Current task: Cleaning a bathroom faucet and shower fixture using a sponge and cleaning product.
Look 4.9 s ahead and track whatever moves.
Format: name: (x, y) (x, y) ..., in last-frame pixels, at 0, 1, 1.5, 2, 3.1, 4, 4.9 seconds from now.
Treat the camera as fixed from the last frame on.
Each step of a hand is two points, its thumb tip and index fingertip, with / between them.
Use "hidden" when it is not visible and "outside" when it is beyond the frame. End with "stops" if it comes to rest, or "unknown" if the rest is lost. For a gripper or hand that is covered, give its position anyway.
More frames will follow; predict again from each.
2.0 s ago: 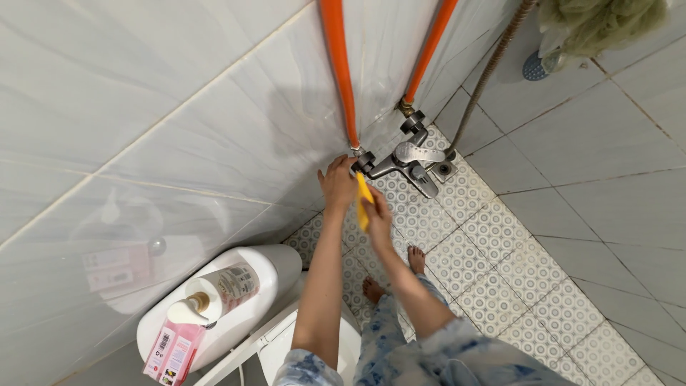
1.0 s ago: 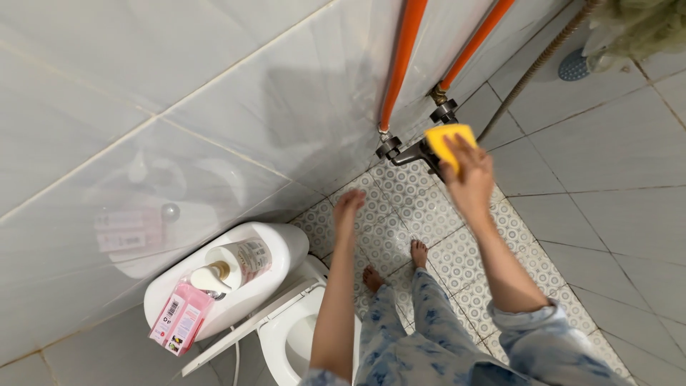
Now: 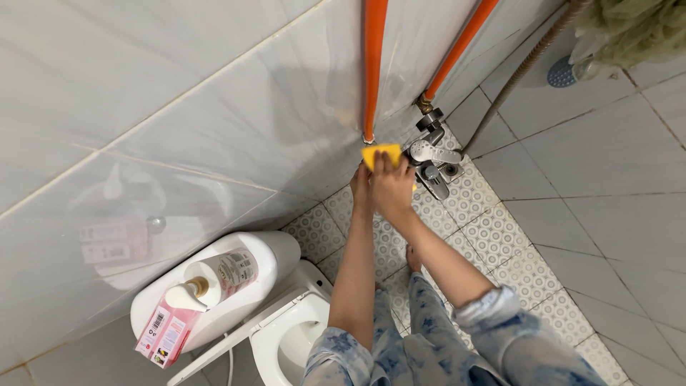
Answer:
yellow sponge: (383, 158) (390, 180) (397, 168) (403, 176) (418, 182) (494, 205) (484, 202)
left hand: (366, 162)/(373, 161) (370, 158)/(373, 163) (371, 158)/(373, 163) (371, 157)/(374, 163) (371, 159)/(371, 160) (443, 168)/(440, 145) (448, 163)/(438, 138)
right hand: (375, 178)/(382, 154) (393, 202)/(383, 180) (393, 188)/(399, 160) (400, 193)/(403, 166) (424, 183)/(432, 179) (500, 204)/(499, 190) (486, 210)/(486, 185)

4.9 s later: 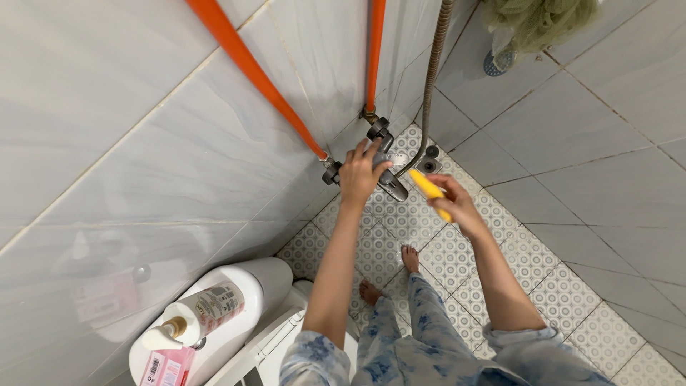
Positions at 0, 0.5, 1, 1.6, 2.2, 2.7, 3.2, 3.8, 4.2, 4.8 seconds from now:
yellow sponge: (430, 193) (397, 180) (373, 212) (371, 201) (378, 187) (380, 185) (393, 194) (369, 174) (364, 172) (349, 226)
left hand: (391, 163)/(378, 142) (325, 224)/(313, 213) (339, 252)/(334, 242) (315, 271)/(307, 262) (314, 280)/(308, 270) (304, 286)/(299, 277) (304, 286)/(299, 277) (303, 286)/(297, 277) (303, 289)/(298, 280) (302, 245)/(301, 244)
right hand: (432, 200)/(430, 177) (394, 197)/(389, 179) (376, 230)/(366, 210) (374, 217)/(373, 194) (386, 209)/(383, 199) (389, 210)/(385, 201) (397, 210)/(387, 199) (375, 191)/(361, 189) (366, 194)/(358, 189) (350, 235)/(343, 215)

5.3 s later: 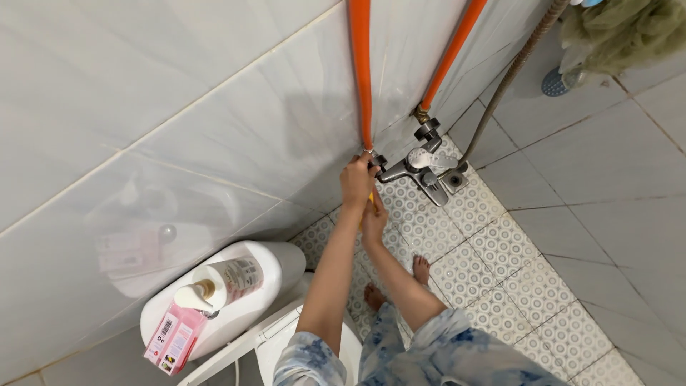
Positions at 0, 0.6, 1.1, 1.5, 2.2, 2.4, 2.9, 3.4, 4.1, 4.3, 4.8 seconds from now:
yellow sponge: (371, 197) hidden hidden hidden (383, 210) (390, 181) (378, 165) (384, 178) (396, 180) (389, 186) (387, 188)
left hand: (377, 167)/(371, 160) (375, 163)/(372, 154) (375, 166)/(372, 159) (374, 165)/(371, 155) (373, 170)/(367, 163) (372, 177)/(364, 168) (367, 173)/(354, 166) (368, 173)/(355, 165) (369, 175)/(362, 168) stops
right hand: (366, 199)/(372, 186) (366, 190)/(364, 182) (377, 186)/(365, 183) (376, 183)/(361, 186) (386, 212)/(387, 200) (387, 191)/(390, 170) (376, 184)/(368, 166) (381, 197)/(380, 173) (392, 196)/(386, 180) (389, 206)/(382, 179) (388, 203)/(399, 175)

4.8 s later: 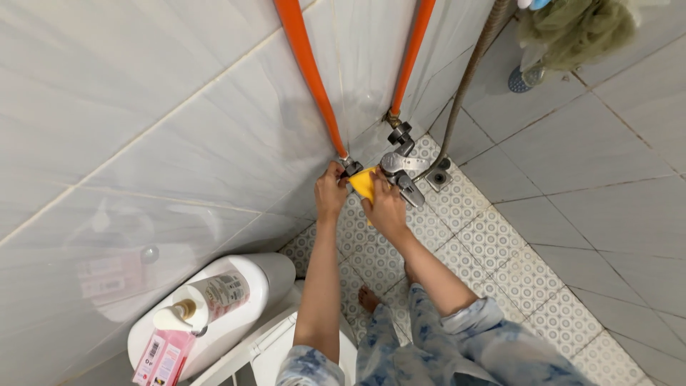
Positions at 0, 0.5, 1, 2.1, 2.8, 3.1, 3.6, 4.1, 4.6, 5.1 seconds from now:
yellow sponge: (364, 186) (385, 193) (406, 186) (430, 174) (437, 206) (426, 191) (430, 199) (440, 178) (396, 153) (410, 152)
left hand: (344, 176)/(340, 168) (344, 176)/(339, 169) (378, 199)/(380, 177) (382, 204)/(378, 169) (383, 209)/(378, 169) (385, 211)/(378, 168) stops
right hand: (367, 200)/(374, 171) (382, 215)/(382, 185) (404, 207)/(401, 178) (423, 190)/(414, 176) (434, 212)/(426, 187) (427, 179)/(414, 174) (431, 193)/(420, 186) (445, 200)/(434, 172) (391, 178)/(384, 150) (408, 175)/(397, 146)

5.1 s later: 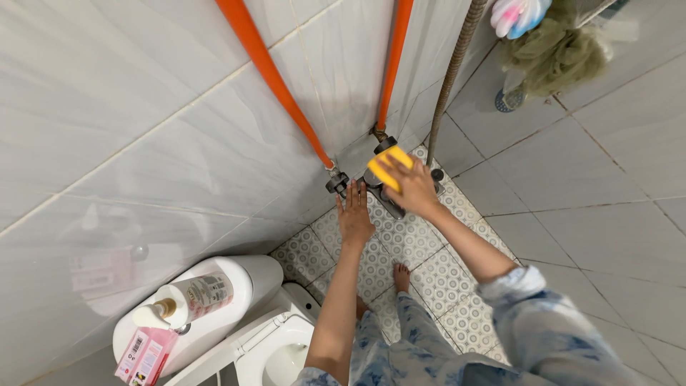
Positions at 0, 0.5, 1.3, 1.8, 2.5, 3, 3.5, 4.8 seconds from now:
yellow sponge: (390, 166) (394, 150) (413, 163) (400, 161) (419, 180) (408, 178) (357, 175) (385, 218)
left hand: (368, 223)/(360, 183) (366, 224)/(361, 182) (372, 228)/(362, 182) (372, 229)/(362, 183) (367, 229)/(361, 185) (377, 232)/(366, 191) (346, 308)/(319, 283) (327, 329)/(298, 302)
right hand: (388, 187)/(378, 160) (398, 166)/(387, 153) (416, 160)/(406, 149) (403, 192)/(391, 168) (417, 196)/(411, 181) (411, 178)/(400, 162) (354, 180)/(354, 169) (386, 238)/(378, 224)

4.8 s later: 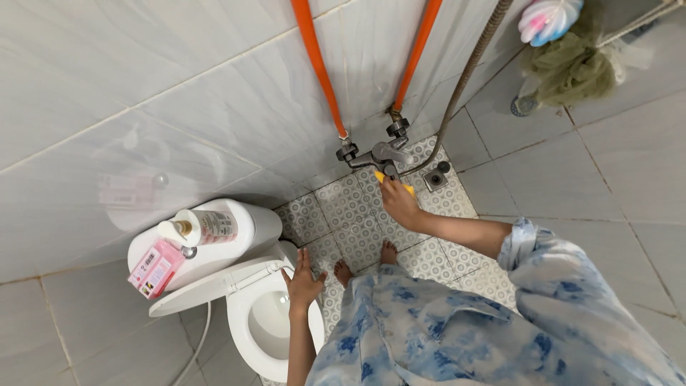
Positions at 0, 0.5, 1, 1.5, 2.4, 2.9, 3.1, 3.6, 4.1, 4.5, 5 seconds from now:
yellow sponge: (393, 182) (410, 189) (406, 191) (396, 196) (407, 177) (377, 179) (379, 168) (380, 188) (349, 165) (345, 178) (348, 173)
left hand: (325, 274)/(303, 248) (315, 276)/(299, 250) (331, 228)/(330, 204) (357, 185)/(367, 157) (362, 190)/(366, 159) (367, 173)/(367, 152) (367, 169)/(365, 148) (359, 177)/(364, 147) (313, 222)/(313, 200) (307, 241)/(304, 223) (308, 253)/(302, 232)
right hand: (392, 200)/(387, 187) (408, 213)/(395, 190) (409, 187)/(409, 173) (414, 192)/(400, 186) (394, 194)/(396, 176) (366, 194)/(370, 173) (366, 187)/(369, 163) (374, 204)/(380, 181) (345, 186)/(345, 160) (343, 196)/(340, 173) (364, 163)/(348, 157)

